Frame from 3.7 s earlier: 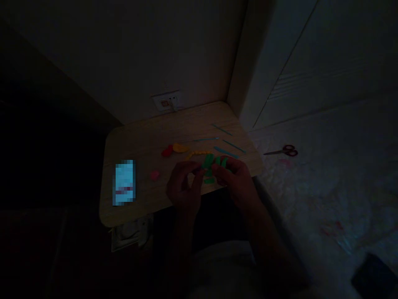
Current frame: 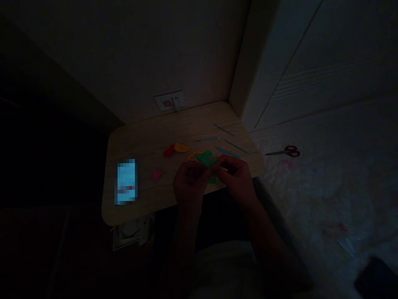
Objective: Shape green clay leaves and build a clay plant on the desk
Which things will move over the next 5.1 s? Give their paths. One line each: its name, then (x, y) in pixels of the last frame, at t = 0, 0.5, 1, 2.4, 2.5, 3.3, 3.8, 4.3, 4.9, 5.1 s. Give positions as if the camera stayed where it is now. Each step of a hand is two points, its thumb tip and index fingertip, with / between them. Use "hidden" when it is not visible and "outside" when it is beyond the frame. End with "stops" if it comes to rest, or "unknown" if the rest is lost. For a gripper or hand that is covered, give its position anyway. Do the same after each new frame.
green clay plant: (207, 159) (208, 161) (207, 161) (199, 162) (199, 162) (194, 164) (196, 163) stops
left hand: (212, 170)/(201, 168) (209, 168)/(207, 164) (208, 167)/(205, 167) (198, 163)/(193, 171) (199, 163)/(196, 170) (205, 166)/(201, 170) (209, 170)/(203, 168) (210, 171)/(206, 168) stops
right hand: (211, 167)/(213, 170) (212, 168)/(214, 169) (206, 171)/(212, 172) (204, 172)/(208, 175) (204, 171)/(207, 174) (209, 170)/(208, 173) (210, 172)/(210, 170) (210, 175)/(214, 173) (208, 175)/(215, 174) (213, 172)/(215, 171)

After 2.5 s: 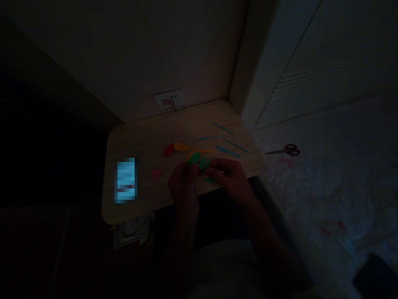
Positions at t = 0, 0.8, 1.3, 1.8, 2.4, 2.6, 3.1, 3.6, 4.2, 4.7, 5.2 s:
green clay plant: (198, 161) (194, 162) (196, 162) (197, 163) (198, 163) (197, 164) (196, 164) (196, 164) (200, 167) (205, 164) (207, 169)
left hand: (199, 162)/(195, 168) (205, 165)/(201, 169) (209, 168)/(203, 167) (210, 170)/(205, 167) (213, 171)/(208, 169) (211, 170)/(207, 167) (210, 170)/(203, 167) (205, 168)/(201, 167) (208, 169)/(204, 166) (207, 168)/(206, 171) (211, 174)/(201, 164)
right hand: (203, 170)/(207, 173) (208, 169)/(208, 171) (209, 171)/(209, 169) (209, 174)/(214, 171) (208, 174)/(215, 173) (212, 171)/(214, 170) (209, 173)/(208, 169) (207, 172)/(208, 170) (209, 172)/(211, 168) (207, 169)/(212, 169) (206, 173)/(212, 175)

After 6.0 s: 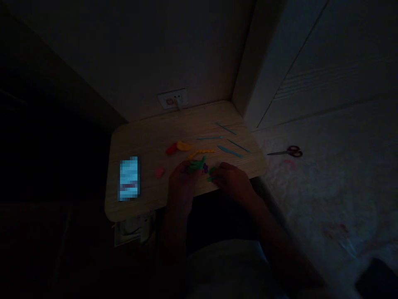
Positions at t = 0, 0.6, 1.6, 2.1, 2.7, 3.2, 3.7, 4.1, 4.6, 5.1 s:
left hand: (204, 170)/(197, 164) (203, 168)/(193, 162) (208, 172)/(193, 161) (209, 173)/(194, 162) (209, 172)/(196, 162) (208, 172)/(196, 163) (209, 173)/(197, 164) (210, 175)/(198, 165) (208, 173)/(196, 165) (209, 172)/(196, 165)
right hand: (214, 180)/(212, 178) (215, 170)/(213, 169) (209, 170)/(210, 171) (209, 172)/(210, 172) (209, 173)/(210, 172) (209, 172)/(212, 171) (209, 173)/(211, 172) (211, 172)/(213, 173) (212, 173)/(211, 174) (213, 175)/(210, 173)

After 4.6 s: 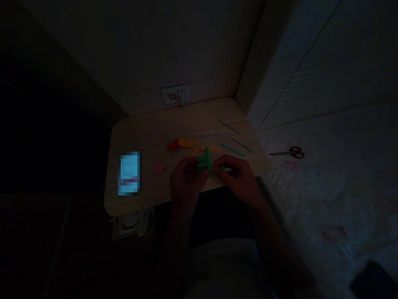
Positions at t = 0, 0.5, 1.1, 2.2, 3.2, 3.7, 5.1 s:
green clay plant: (206, 162) (206, 162) (207, 161) (216, 160) (217, 160) (221, 158) (229, 153)
left hand: (210, 170)/(198, 162) (211, 169)/(198, 162) (212, 169)/(200, 163) (212, 166)/(207, 167) (208, 167)/(206, 165) (209, 167)/(208, 165) (214, 168)/(212, 170)
right hand: (214, 171)/(213, 171) (215, 172)/(212, 171) (214, 174)/(212, 173) (217, 160)/(223, 166) (218, 162)/(219, 164) (209, 165)/(216, 169) (217, 154)/(219, 161)

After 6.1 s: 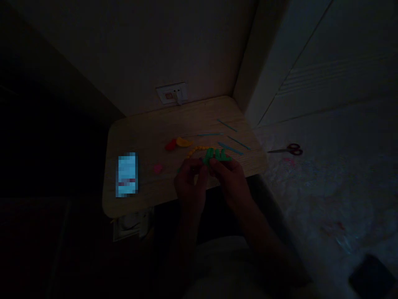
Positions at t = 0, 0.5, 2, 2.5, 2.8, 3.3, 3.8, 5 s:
green clay plant: (215, 156) (212, 159) (211, 159) (207, 160) (205, 159) (204, 162) (205, 166) (192, 159)
left hand: (209, 164)/(204, 168) (206, 167)/(202, 168) (204, 165)/(195, 163) (206, 164)/(194, 160) (204, 164)/(191, 161) (206, 167)/(190, 160) (209, 170)/(199, 162) (200, 165)/(189, 160)
right hand: (209, 160)/(211, 162) (205, 164)/(208, 163) (212, 156)/(215, 165) (211, 158)/(215, 165) (211, 157)/(216, 169) (214, 159)/(216, 163) (215, 159)/(217, 165) (218, 164)/(213, 164)

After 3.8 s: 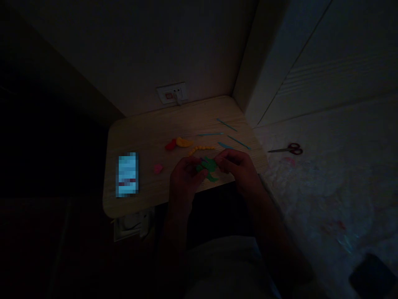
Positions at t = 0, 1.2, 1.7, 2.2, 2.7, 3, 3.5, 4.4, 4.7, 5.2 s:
green clay plant: (206, 165) (192, 159) (198, 162) (199, 161) (202, 163) stops
green clay leaf: hidden (211, 168) (212, 164) (215, 159) (218, 158) (214, 161) stops
left hand: (210, 170)/(199, 162) (201, 165)/(190, 159) (207, 167)/(195, 159) (208, 167)/(195, 160) (211, 170)/(197, 161) (212, 170)/(198, 162) (212, 169)/(198, 162) (213, 170)/(198, 162) (212, 169)/(200, 162) (209, 167)/(200, 162)
right hand: (215, 158)/(217, 164) (219, 164)/(214, 164) (213, 163)/(213, 161) (215, 161)/(210, 158) (217, 162)/(218, 159) (211, 163)/(214, 162) (211, 166)/(213, 165) (212, 167)/(213, 167) (211, 167)/(213, 168) (210, 166)/(211, 165)

